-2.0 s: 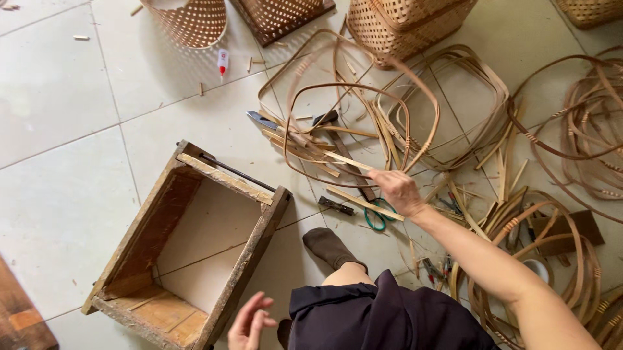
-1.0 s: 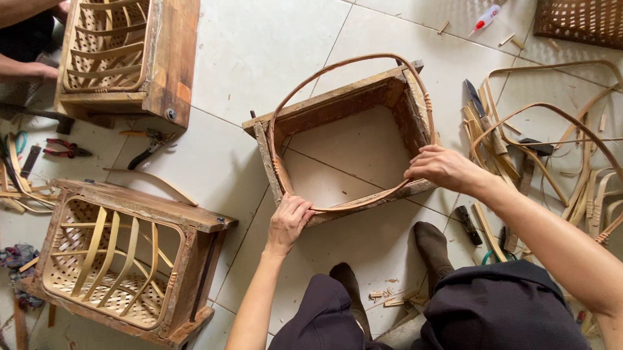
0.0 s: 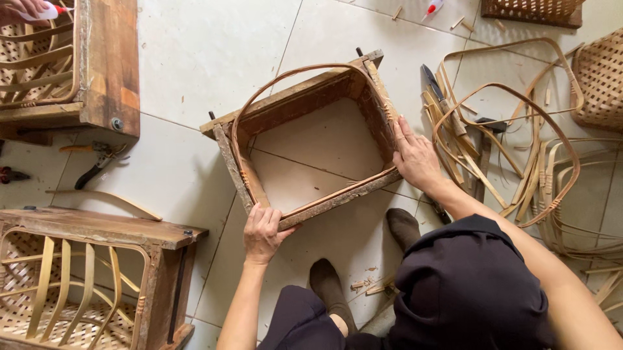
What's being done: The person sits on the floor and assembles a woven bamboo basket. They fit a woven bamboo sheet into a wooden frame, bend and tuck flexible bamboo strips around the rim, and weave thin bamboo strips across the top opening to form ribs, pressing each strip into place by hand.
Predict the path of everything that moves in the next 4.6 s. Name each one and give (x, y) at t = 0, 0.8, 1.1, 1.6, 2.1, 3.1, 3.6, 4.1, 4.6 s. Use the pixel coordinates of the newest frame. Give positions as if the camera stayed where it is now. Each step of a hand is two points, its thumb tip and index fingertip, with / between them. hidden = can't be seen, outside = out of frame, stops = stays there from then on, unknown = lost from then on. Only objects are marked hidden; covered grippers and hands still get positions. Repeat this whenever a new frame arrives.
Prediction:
bamboo rim hoop: (313, 141) (321, 148) (319, 148) (324, 150) (327, 161) (324, 161) (321, 163) stops
left hand: (299, 223)/(280, 213) (298, 231)/(280, 223) (295, 227)/(279, 222) (306, 224)/(291, 218) (310, 243)/(297, 237) (313, 248)/(303, 241) (252, 182)/(241, 188) (248, 175)/(238, 182) (252, 172)/(240, 168)
right hand: (395, 153)/(394, 118) (404, 201)/(398, 177) (409, 193)/(395, 183) (411, 189)/(401, 177) (423, 187)/(409, 178) (348, 115)/(330, 100) (318, 118)/(297, 111) (326, 139)/(306, 130) (319, 131)/(303, 122)

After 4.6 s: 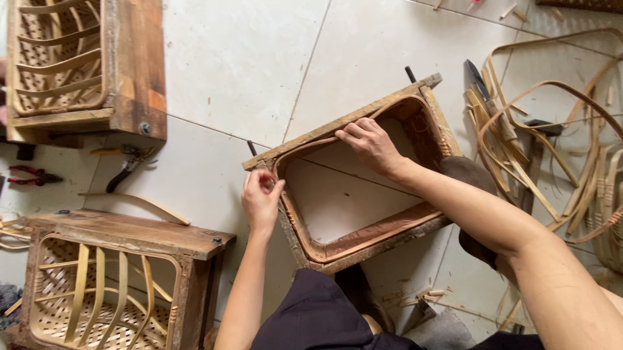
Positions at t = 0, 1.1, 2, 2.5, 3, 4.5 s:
rectangular wooden mold frame: (352, 177) (352, 177) (358, 185) (366, 177) stops
bamboo rim hoop: (358, 178) (358, 186) (362, 186) (365, 180) (365, 181) (343, 148)
left hand: (282, 182)/(271, 178) (354, 141)/(345, 132) (353, 137)/(342, 119) (376, 128)/(346, 120) (365, 151)/(350, 118) (271, 231)/(255, 216)
right hand: (354, 140)/(338, 131) (420, 114)/(409, 81) (436, 243)/(425, 221) (382, 249)/(380, 240) (386, 250)/(374, 235) (484, 121)/(481, 115)

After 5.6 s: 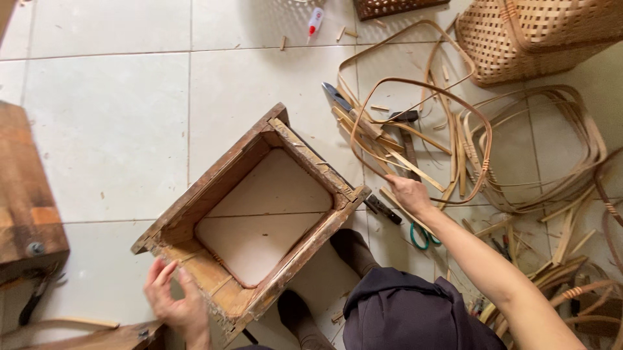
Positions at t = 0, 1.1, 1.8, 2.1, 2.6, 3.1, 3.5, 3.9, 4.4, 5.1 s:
bamboo rim hoop: (421, 141) (246, 160) (246, 187) (245, 188) (250, 199) (247, 201) (250, 199) (250, 201) stops
left hand: (182, 268)/(175, 262) (243, 272)/(242, 258) (266, 296)/(245, 279) (268, 295)/(249, 284) (268, 293)/(247, 289) (270, 296)/(250, 290) (272, 294)/(251, 285) (274, 289)/(249, 276) (273, 289)/(251, 280) (277, 300)/(258, 290)
right hand: (384, 180)/(381, 172) (327, 208)/(306, 205) (308, 232)/(295, 231) (301, 224)/(286, 215) (341, 185)/(328, 158) (341, 182)/(327, 158) (352, 202)/(339, 189) (351, 194)/(344, 192) (344, 197)/(351, 194) (211, 153)/(197, 154)

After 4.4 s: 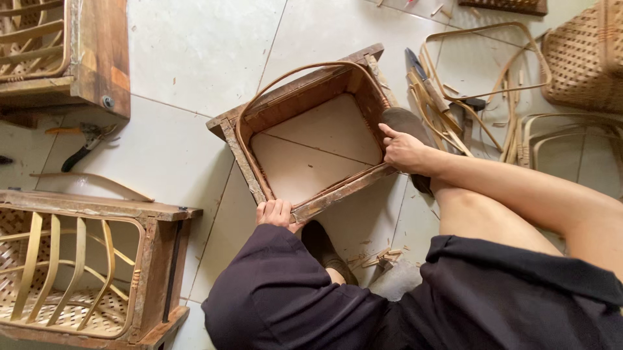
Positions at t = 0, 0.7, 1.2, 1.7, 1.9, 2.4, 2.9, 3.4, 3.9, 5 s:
left hand: (307, 219)/(292, 203) (304, 231)/(291, 216) (246, 151)/(233, 159) (247, 154)/(233, 164) (263, 142)/(254, 132) (312, 106)/(304, 101) (307, 98)/(301, 78) (302, 229)/(290, 209) (308, 218)/(293, 201) outside
right hand: (393, 162)/(401, 162) (296, 78)/(284, 74) (315, 108)/(298, 103) (318, 111)/(302, 107) (315, 106)/(299, 99) (372, 86)/(368, 49) (379, 88)/(373, 53) (385, 93)/(386, 73) (417, 153)/(398, 133) unknown

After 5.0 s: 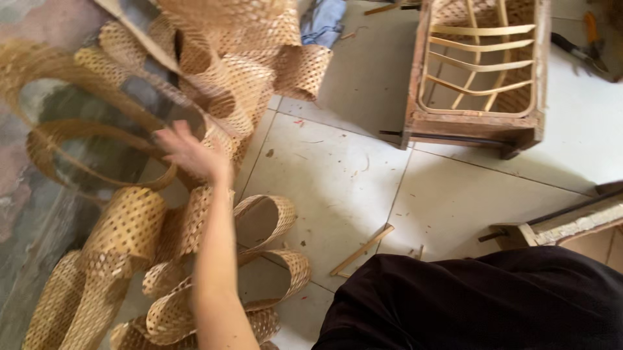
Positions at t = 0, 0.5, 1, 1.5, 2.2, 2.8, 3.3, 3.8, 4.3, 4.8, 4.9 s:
woven bamboo sheet loop: (97, 272) (78, 280) (29, 224) outside outside outside outside outside outside outside outside
left hand: (209, 132)/(170, 117) (93, 219)/(57, 252) (23, 153)/(17, 152) (430, 120)/(438, 102) (544, 309)/outside outside outside outside outside outside outside

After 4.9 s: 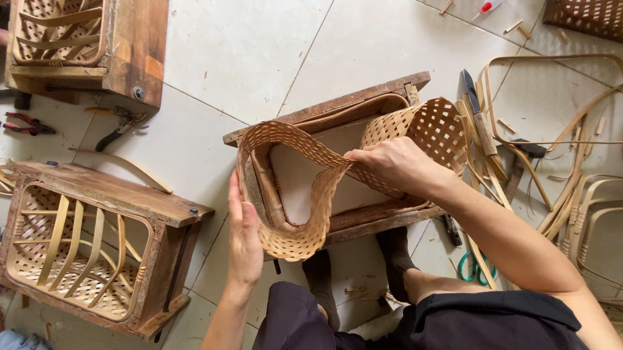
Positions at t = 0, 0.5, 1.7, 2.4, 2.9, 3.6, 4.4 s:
woven bamboo sheet loop: (348, 170) (348, 171) (343, 173) (344, 169) (333, 173) (342, 170) (342, 170)
left hand: (243, 202)/(232, 170) (265, 184)/(257, 166) (310, 175)/(277, 145) (321, 176)/(323, 169) (328, 176)/(327, 169) (276, 151)/(259, 118) (320, 234)/(312, 209)
right hand: (361, 159)/(345, 153) (353, 170)/(349, 169) (330, 170)/(333, 170) (421, 151)/(432, 114) (403, 163)/(399, 137) (342, 156)/(335, 128) (381, 139)/(378, 126)

